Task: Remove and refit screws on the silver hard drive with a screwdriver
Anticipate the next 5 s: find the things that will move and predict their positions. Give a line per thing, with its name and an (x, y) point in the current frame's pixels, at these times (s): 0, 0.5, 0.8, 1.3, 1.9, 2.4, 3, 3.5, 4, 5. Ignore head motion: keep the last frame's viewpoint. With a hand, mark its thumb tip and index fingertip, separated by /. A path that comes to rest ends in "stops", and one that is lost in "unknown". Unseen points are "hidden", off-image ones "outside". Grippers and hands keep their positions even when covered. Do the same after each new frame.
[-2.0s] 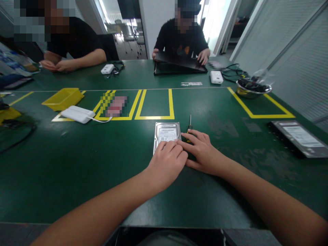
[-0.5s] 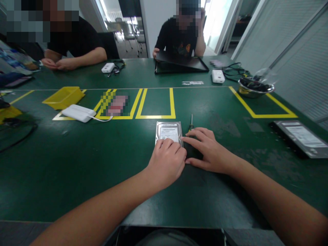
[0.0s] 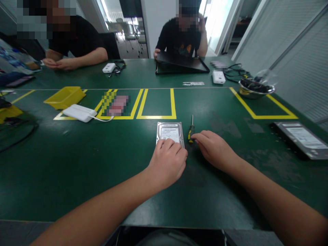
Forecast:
black and yellow screwdriver: (192, 129) (192, 128) (194, 128) (215, 117) (216, 117) (215, 120) (222, 135) (215, 142) (212, 144) (193, 143)
right hand: (198, 141)/(191, 139) (190, 143)/(189, 137) (192, 140)/(193, 135) (216, 121)/(215, 116) (221, 122)/(224, 112) (222, 125)/(224, 114) (246, 123)/(233, 121) (225, 137)/(219, 130) (220, 141)/(214, 133) (197, 144)/(191, 141)

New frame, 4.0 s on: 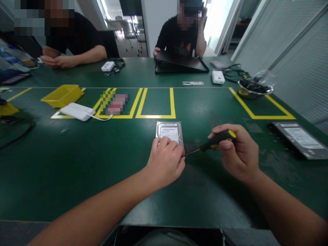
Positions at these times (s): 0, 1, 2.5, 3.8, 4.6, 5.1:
black and yellow screwdriver: (211, 143) (193, 142) (196, 142) (196, 145) (192, 140) (193, 140)
right hand: (219, 141)/(213, 132) (196, 143)/(190, 141) (204, 144)/(192, 143) (216, 141)/(196, 144) (187, 135)/(204, 132) (196, 131)/(201, 135)

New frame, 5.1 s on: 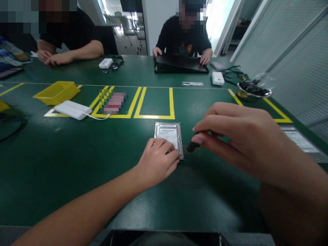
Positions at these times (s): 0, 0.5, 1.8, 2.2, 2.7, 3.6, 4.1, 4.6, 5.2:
right hand: (197, 136)/(202, 140) (206, 140)/(205, 144) (205, 140)/(198, 143) (209, 138)/(200, 141) (216, 139)/(191, 142) (193, 139)/(206, 139) (183, 131)/(204, 137) (190, 132)/(208, 141) (185, 142)/(200, 142)

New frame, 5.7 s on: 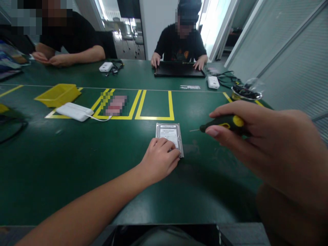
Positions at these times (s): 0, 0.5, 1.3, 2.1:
black and yellow screwdriver: (215, 126) (195, 123) (184, 144) (162, 112)
left hand: (178, 158)/(178, 155) (180, 158)/(178, 155) (175, 146)/(181, 138) (159, 111)/(158, 112)
right hand: (208, 128)/(213, 122) (198, 141)/(193, 126) (185, 152)/(185, 137) (181, 156)/(178, 154)

